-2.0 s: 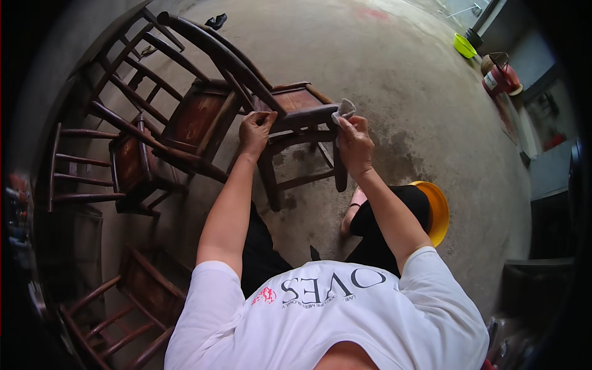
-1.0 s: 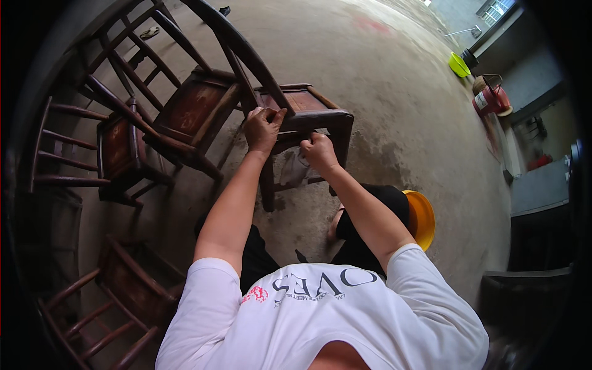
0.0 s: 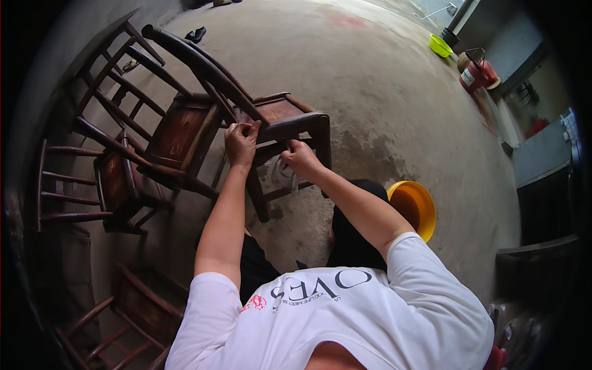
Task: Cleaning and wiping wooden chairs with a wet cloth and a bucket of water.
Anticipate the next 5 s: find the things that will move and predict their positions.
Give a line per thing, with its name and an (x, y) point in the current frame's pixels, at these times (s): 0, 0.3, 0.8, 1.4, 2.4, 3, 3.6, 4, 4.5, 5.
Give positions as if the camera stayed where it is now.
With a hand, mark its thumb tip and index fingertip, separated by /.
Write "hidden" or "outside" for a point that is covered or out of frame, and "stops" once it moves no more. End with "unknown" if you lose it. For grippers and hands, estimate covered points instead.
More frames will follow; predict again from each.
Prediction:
gray-white cleaning cloth: (285, 173) (310, 152) (358, 131) (306, 167) (290, 111) (306, 116) (302, 136) (307, 134) (310, 135) (291, 154)
right hand: (286, 152)/(289, 149) (306, 154)/(309, 149) (323, 140)/(327, 137) (307, 145)/(307, 145) (280, 123)/(283, 112) (296, 140)/(298, 121) (292, 148)/(298, 138) (307, 148)/(310, 135) (313, 151)/(311, 141) (294, 147)/(294, 147)

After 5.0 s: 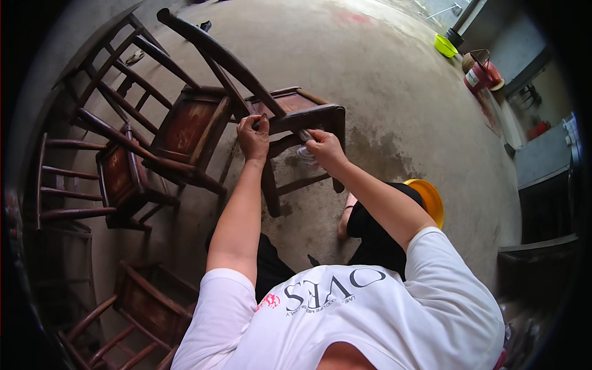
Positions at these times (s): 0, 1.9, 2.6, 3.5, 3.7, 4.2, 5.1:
gray-white cleaning cloth: (306, 148) (287, 137) (324, 175) (265, 156) (274, 191) (278, 192) (287, 179)
right hand: (310, 142)/(309, 141) (280, 153)/(278, 133) (333, 165)/(322, 161) (261, 170)/(264, 157) (270, 197)/(269, 188) (271, 202)/(267, 196) (284, 191)/(280, 179)

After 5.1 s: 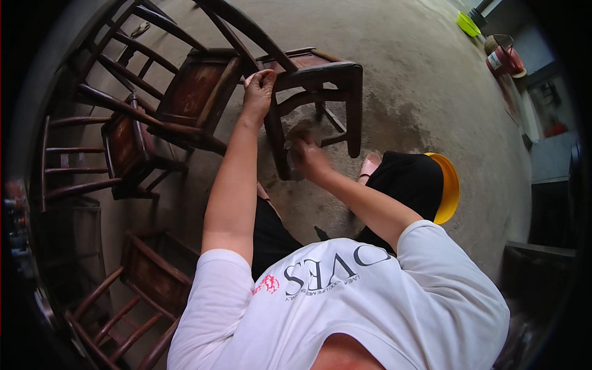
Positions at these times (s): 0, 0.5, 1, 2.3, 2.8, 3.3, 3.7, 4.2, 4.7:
gray-white cleaning cloth: (298, 143) (335, 128) (334, 131) (318, 161) (359, 76) (360, 90) (362, 147) (344, 123) (363, 89)
right hand: (294, 155)/(290, 143) (329, 142)/(325, 133) (330, 142)/(326, 129) (328, 152)/(318, 145) (348, 85)/(352, 78) (356, 95)/(358, 90) (345, 151)/(345, 147) (340, 137)/(336, 132) (367, 78)/(363, 81)

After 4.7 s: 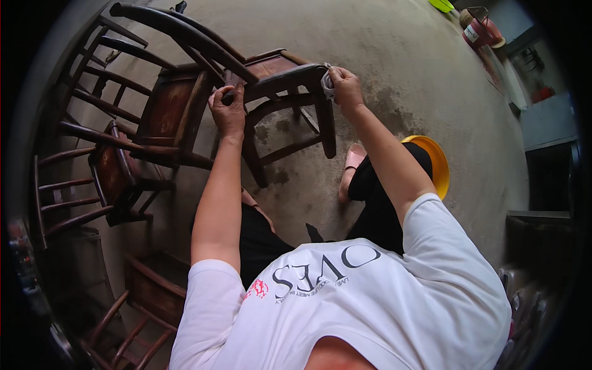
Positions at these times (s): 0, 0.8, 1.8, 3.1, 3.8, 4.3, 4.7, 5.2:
dark wooden chair: (263, 78) (261, 80) (264, 97) (260, 91) stops
gray-white cleaning cloth: (328, 83) (329, 135) (323, 159) (334, 128) (285, 180) (249, 165) (257, 174) (283, 193)
left hand: (236, 88)/(229, 91) (231, 86)/(226, 90) (228, 105)/(224, 107) (230, 97)/(225, 98) (239, 92)/(232, 93) (242, 97)/(232, 96) stops
right hand: (331, 72)/(327, 75) (334, 132)/(333, 135) (328, 148)/(325, 156) (339, 117)/(336, 115) (287, 176)/(280, 174) (245, 173)/(253, 161) (255, 181)/(261, 170) (279, 205)/(287, 197)

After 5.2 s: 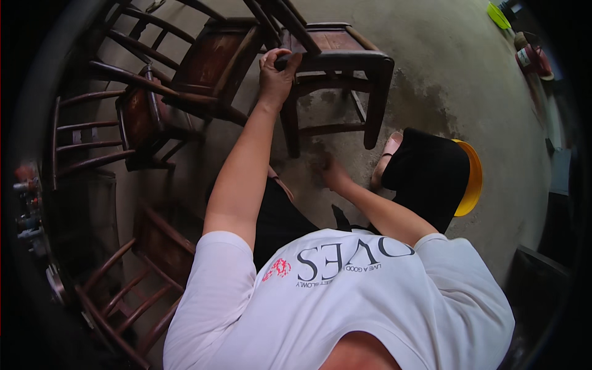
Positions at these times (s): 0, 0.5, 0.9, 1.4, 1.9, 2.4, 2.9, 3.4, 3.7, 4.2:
dark wooden chair: (322, 52) (315, 54) (324, 55) (354, 55) (324, 64) (301, 97) (306, 108) stops
gray-white cleaning cloth: (321, 165) (319, 163) (332, 141) (336, 143) (336, 159) (479, 138) (443, 181) (447, 178) (439, 181) (442, 178)
left hand: (299, 58)/(290, 55) (296, 61)/(286, 58) (300, 63)/(292, 60) (327, 60)/(317, 56) (305, 80)/(289, 71) (307, 151)/(286, 129) (315, 179)/(306, 169) (466, 169)/(464, 168) (448, 176)/(442, 174) (434, 164)/(431, 176)
right hand: (314, 176)/(323, 170) (314, 160)/(317, 161) (329, 136)/(329, 138) (336, 133)/(331, 137) (347, 139)/(343, 145) (497, 162)/(490, 132) (447, 180)/(446, 176) (440, 177)/(439, 172) (440, 180)/(443, 176) (448, 173)/(447, 169)

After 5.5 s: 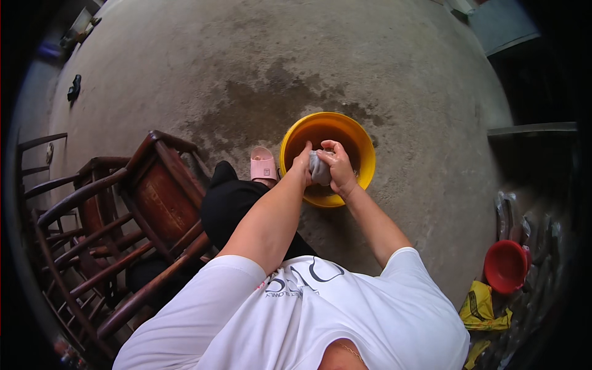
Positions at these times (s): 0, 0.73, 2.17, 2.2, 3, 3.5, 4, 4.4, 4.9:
gray-white cleaning cloth: (319, 166) (319, 152) (322, 174) (323, 175) (319, 160) (322, 156) (321, 167) (336, 159) (327, 167)
left hand: (310, 145)/(322, 155) (302, 141)/(306, 144) (306, 146)/(300, 147) (306, 149)/(302, 151) (327, 138)/(335, 144) (309, 147)/(302, 145) (313, 137)/(326, 148) (326, 136)/(336, 143) (305, 145)/(302, 152)
right hand: (321, 152)/(323, 149) (335, 145)/(339, 143) (321, 165)/(325, 162) (326, 163)/(330, 161) (328, 137)/(331, 142) (324, 158)/(329, 153) (316, 159)/(319, 160) (341, 132)/(343, 138) (334, 157)/(334, 151)

